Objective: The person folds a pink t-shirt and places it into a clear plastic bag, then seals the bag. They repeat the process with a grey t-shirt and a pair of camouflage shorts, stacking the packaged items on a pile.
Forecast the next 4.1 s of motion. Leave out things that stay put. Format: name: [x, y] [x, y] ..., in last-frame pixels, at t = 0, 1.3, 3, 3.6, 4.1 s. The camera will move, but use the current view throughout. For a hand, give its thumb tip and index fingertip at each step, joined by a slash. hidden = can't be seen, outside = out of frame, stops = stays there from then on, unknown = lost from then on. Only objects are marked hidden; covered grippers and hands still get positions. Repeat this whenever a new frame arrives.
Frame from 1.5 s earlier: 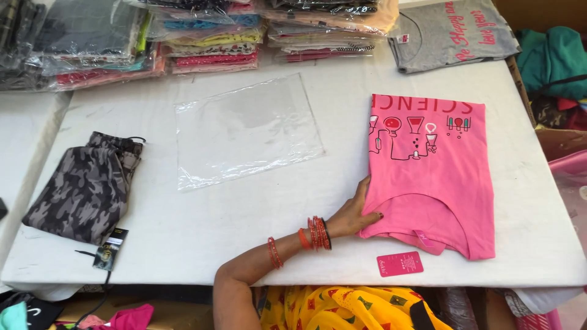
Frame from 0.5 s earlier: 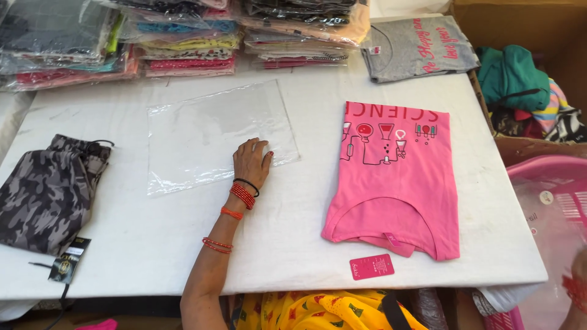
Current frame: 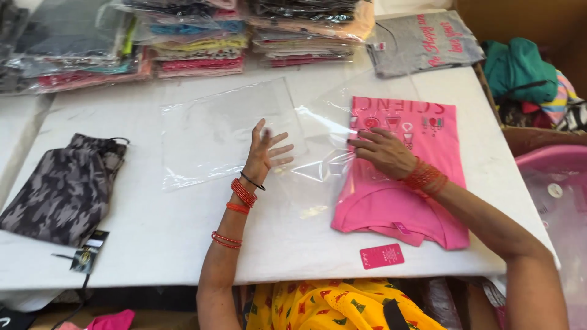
clear plastic bag with round white stickers: [561, 220] [561, 220] [561, 220] [561, 220] [580, 174]
plain clear plastic bag: [353, 138] [284, 158] [255, 135] [229, 139] [230, 137]
left hand: [264, 132]/[264, 120] [215, 127]/[229, 129] [311, 176]/[300, 153] [291, 164]/[278, 144] [285, 156]/[281, 140]
right hand: [367, 156]/[358, 153] [374, 149]/[367, 119] [525, 123]/[529, 112] unknown

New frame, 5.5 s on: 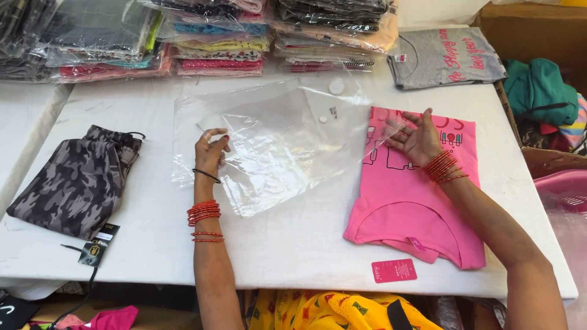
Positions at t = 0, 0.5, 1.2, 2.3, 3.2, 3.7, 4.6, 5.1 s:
pink printed t-shirt: [419, 185] [419, 185] [419, 185] [419, 185] [419, 185] [419, 185] [430, 180] [432, 169]
clear plastic bag with round white stickers: [289, 142] [227, 153] [272, 155] [281, 144] [241, 140] [261, 145] stops
left hand: [228, 137]/[227, 132] [179, 151]/[177, 140] [328, 227]/[337, 215] [294, 180]/[282, 161] [277, 165]/[284, 147] [349, 184]/[354, 164] [395, 209]/[377, 174] [455, 221]/[451, 198]
right hand: [422, 108]/[401, 114] [336, 109]/[336, 89] [342, 215]/[301, 177] [360, 149]/[357, 145] [366, 150]/[345, 147] [459, 178]/[489, 177] [465, 202]/[481, 186] [419, 179]/[432, 170]

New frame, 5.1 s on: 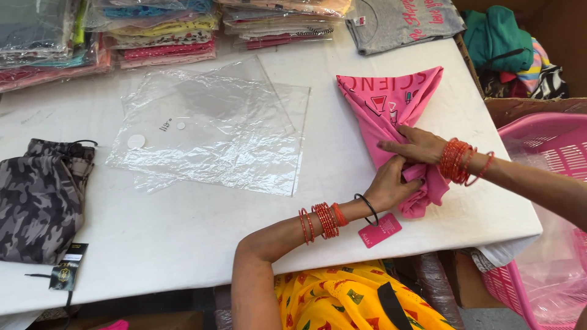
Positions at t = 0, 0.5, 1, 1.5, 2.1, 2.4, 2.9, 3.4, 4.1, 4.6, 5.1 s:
pink printed t-shirt: [396, 133] [419, 135] [399, 132] [405, 120] [401, 118] [370, 113] [357, 132] [355, 136] [373, 151] [354, 154] [284, 152]
clear plastic bag with round white stickers: [216, 133] [216, 133] [215, 133] [212, 135] [212, 136] [208, 141] [201, 131] [223, 134] [233, 129] [241, 136] [242, 149]
left hand: [421, 182]/[416, 160] [305, 159]/[283, 146] [288, 151]/[279, 143] [274, 149]/[273, 149] [275, 155]/[276, 145] [273, 159]/[276, 153] [256, 153]/[253, 145] [275, 168]/[277, 132] [318, 181]/[297, 135] [296, 173]/[301, 131] [304, 191]/[307, 136]
right hand: [385, 145]/[398, 134] [423, 147]/[422, 132] [431, 137]/[414, 126] [435, 112]/[408, 105] [432, 111]/[401, 104] [409, 105]/[370, 100] [382, 123]/[358, 121] [375, 121]/[345, 122] [388, 148]/[379, 136] [393, 167]/[366, 167] [334, 165]/[309, 161]

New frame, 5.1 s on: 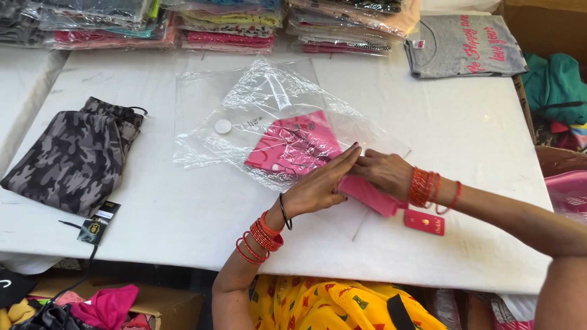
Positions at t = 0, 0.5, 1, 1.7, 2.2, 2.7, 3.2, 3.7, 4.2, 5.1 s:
pink printed t-shirt: [321, 158] [304, 152] [308, 155] [299, 147] [286, 131] [327, 160] [324, 159] [324, 159] [315, 152] [321, 141]
clear plastic bag with round white stickers: [298, 145] [292, 139] [287, 139] [290, 145] [304, 143] [332, 161] [333, 159] [333, 159] [320, 147] [333, 152]
left hand: [341, 199]/[358, 145] [322, 188]/[341, 140] [318, 195]/[344, 153] [333, 197]/[356, 154] [334, 196]/[362, 148] [379, 214]/[408, 168] [383, 210]/[405, 162] [381, 212]/[406, 165] [375, 213]/[399, 166] [371, 212]/[390, 171]
right hand: [372, 179]/[347, 170] [357, 161]/[347, 140] [382, 157]/[380, 147] [346, 179]/[342, 174] [338, 157]/[330, 141] [400, 169]/[399, 144] [342, 169]/[328, 142] [303, 121]/[311, 113] [280, 111]/[284, 97] [330, 198]/[316, 177]

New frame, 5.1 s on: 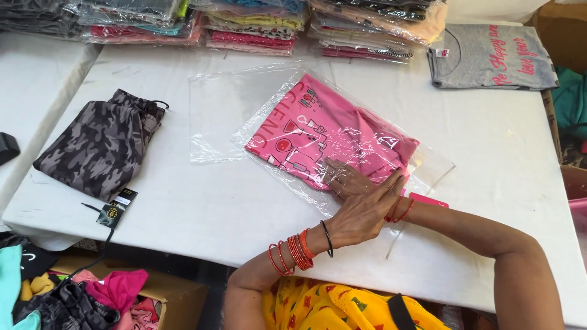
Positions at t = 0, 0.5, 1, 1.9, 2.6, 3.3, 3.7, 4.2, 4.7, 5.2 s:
pink printed t-shirt: [332, 142] [320, 136] [313, 145] [338, 136] [340, 140] [339, 141] [339, 141] [333, 139] [335, 141] [337, 142]
clear plastic bag with round white stickers: [344, 154] [335, 151] [337, 159] [355, 157] [358, 159] stops
left hand: [378, 215]/[399, 175] [374, 215]/[398, 175] [372, 217]/[396, 183] [381, 220]/[387, 206] [391, 220]/[397, 205] [391, 224]/[393, 212] [391, 227]/[393, 217] [366, 191]/[374, 171] [260, 119]/[247, 116] [235, 109]/[235, 112]
right hand: [340, 200]/[326, 178] [310, 192]/[297, 166] [365, 160]/[361, 136] [381, 191]/[368, 178] [360, 198]/[358, 182] [355, 196]/[348, 181] [326, 190]/[315, 166] [310, 172]/[299, 150] [299, 172]/[299, 160] [306, 172]/[294, 156]

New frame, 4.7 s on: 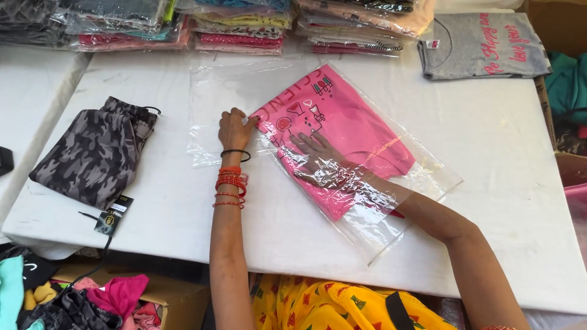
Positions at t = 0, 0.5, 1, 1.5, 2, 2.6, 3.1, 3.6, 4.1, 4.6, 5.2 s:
left hand: [256, 120]/[242, 118] [230, 111]/[229, 114] [236, 107]/[235, 109] [235, 104]/[235, 108] [242, 104]/[239, 102] [269, 123]/[270, 107] [270, 123]/[269, 106] [272, 123]/[271, 106] [376, 208]/[381, 176] [372, 191]/[374, 187] [372, 186]/[374, 179]
right hand: [296, 173]/[296, 160] [303, 173]/[290, 157] [276, 149]/[283, 138] [264, 139]/[267, 137] [275, 162]/[267, 136] [344, 180]/[333, 156] [369, 164]/[364, 138] [356, 242]/[343, 224] [395, 220]/[396, 196] [405, 198]/[394, 189] [399, 203]/[382, 180]

